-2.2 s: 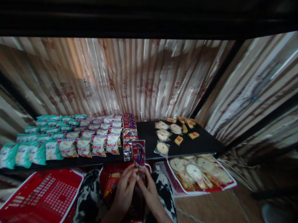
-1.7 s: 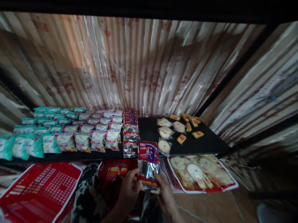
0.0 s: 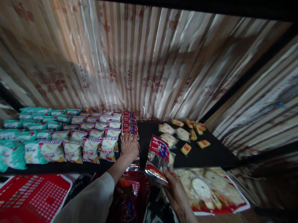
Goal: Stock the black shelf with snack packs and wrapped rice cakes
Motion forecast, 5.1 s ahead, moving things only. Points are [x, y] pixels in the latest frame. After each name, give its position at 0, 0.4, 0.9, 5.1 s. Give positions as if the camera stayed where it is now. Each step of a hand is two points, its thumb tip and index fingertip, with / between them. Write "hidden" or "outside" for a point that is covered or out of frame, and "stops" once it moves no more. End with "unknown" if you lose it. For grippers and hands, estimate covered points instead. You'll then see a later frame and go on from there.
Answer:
red and silver snack pack: [158, 160] [145, 130] [131, 123] [129, 120]
left hand: [136, 143]/[136, 135] [138, 148]/[136, 140] [137, 149]/[136, 140] unknown
right hand: [162, 168]/[162, 164] [148, 135]/[149, 134] [133, 126]/[133, 124] outside

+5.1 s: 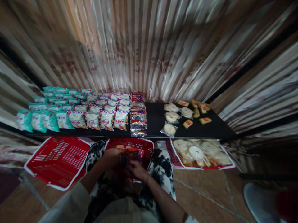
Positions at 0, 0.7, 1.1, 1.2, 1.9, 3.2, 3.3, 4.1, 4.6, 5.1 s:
red and silver snack pack: [128, 160] [146, 149] [152, 139] [152, 136] [159, 120] [159, 124] [158, 125] [154, 115] [141, 101] [140, 102]
right hand: [125, 167]/[123, 167] [151, 147]/[146, 146] [158, 136]/[154, 135] [157, 134]/[154, 132] [163, 119]/[163, 117] [163, 121]/[162, 121] [162, 121]/[162, 121] [158, 112]/[157, 113] [145, 102]/[148, 97] [144, 104]/[144, 101]

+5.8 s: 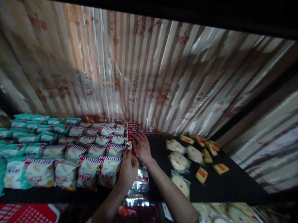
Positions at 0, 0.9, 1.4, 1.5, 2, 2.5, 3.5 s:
red and silver snack pack: [133, 138] [134, 135] [134, 134] [134, 133] [133, 131] [133, 134] [132, 135]
left hand: [134, 159]/[131, 150] [135, 169]/[132, 153] [136, 170]/[134, 154] [136, 170]/[135, 156] [136, 171]/[136, 157] [135, 170]/[135, 157] [135, 171]/[137, 160]
right hand: [135, 141]/[134, 137] [129, 143]/[129, 136] [129, 140]/[130, 135] [129, 139]/[130, 134] [126, 133]/[127, 127] [126, 133]/[127, 128] [138, 135]/[135, 131]

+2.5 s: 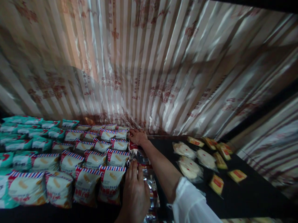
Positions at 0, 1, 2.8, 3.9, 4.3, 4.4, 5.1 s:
red and silver snack pack: [136, 136] [136, 140] [138, 146] stops
left hand: [141, 182]/[141, 165] [142, 186]/[144, 171] unknown
right hand: [128, 136]/[129, 131] [143, 141]/[140, 135] unknown

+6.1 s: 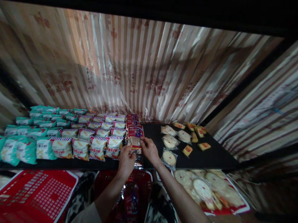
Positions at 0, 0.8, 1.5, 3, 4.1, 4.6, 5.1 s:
red and silver snack pack: [136, 138] [133, 131] [133, 126] [133, 123] [133, 122] [133, 122] [133, 124]
left hand: [133, 154]/[133, 146] [132, 154]/[132, 148] [134, 149]/[138, 145] [137, 146]/[137, 141] stops
right hand: [142, 141]/[140, 138] [127, 132]/[129, 127] [127, 133]/[129, 127] [127, 125]/[128, 120] [127, 124]/[129, 119] [143, 123]/[141, 121] [158, 155]/[154, 151]

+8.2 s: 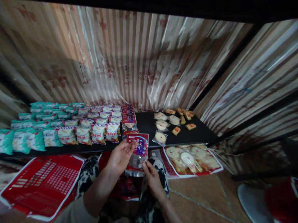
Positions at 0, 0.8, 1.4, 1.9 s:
red and silver snack pack: [137, 154] [153, 138] [136, 113] [130, 110]
left hand: [129, 145]/[129, 139] [126, 134]/[129, 130] [131, 130]/[133, 125] [131, 128]/[131, 119]
right hand: [143, 163]/[138, 160] [158, 145]/[155, 145] [142, 113]/[142, 114] [135, 110]/[135, 109]

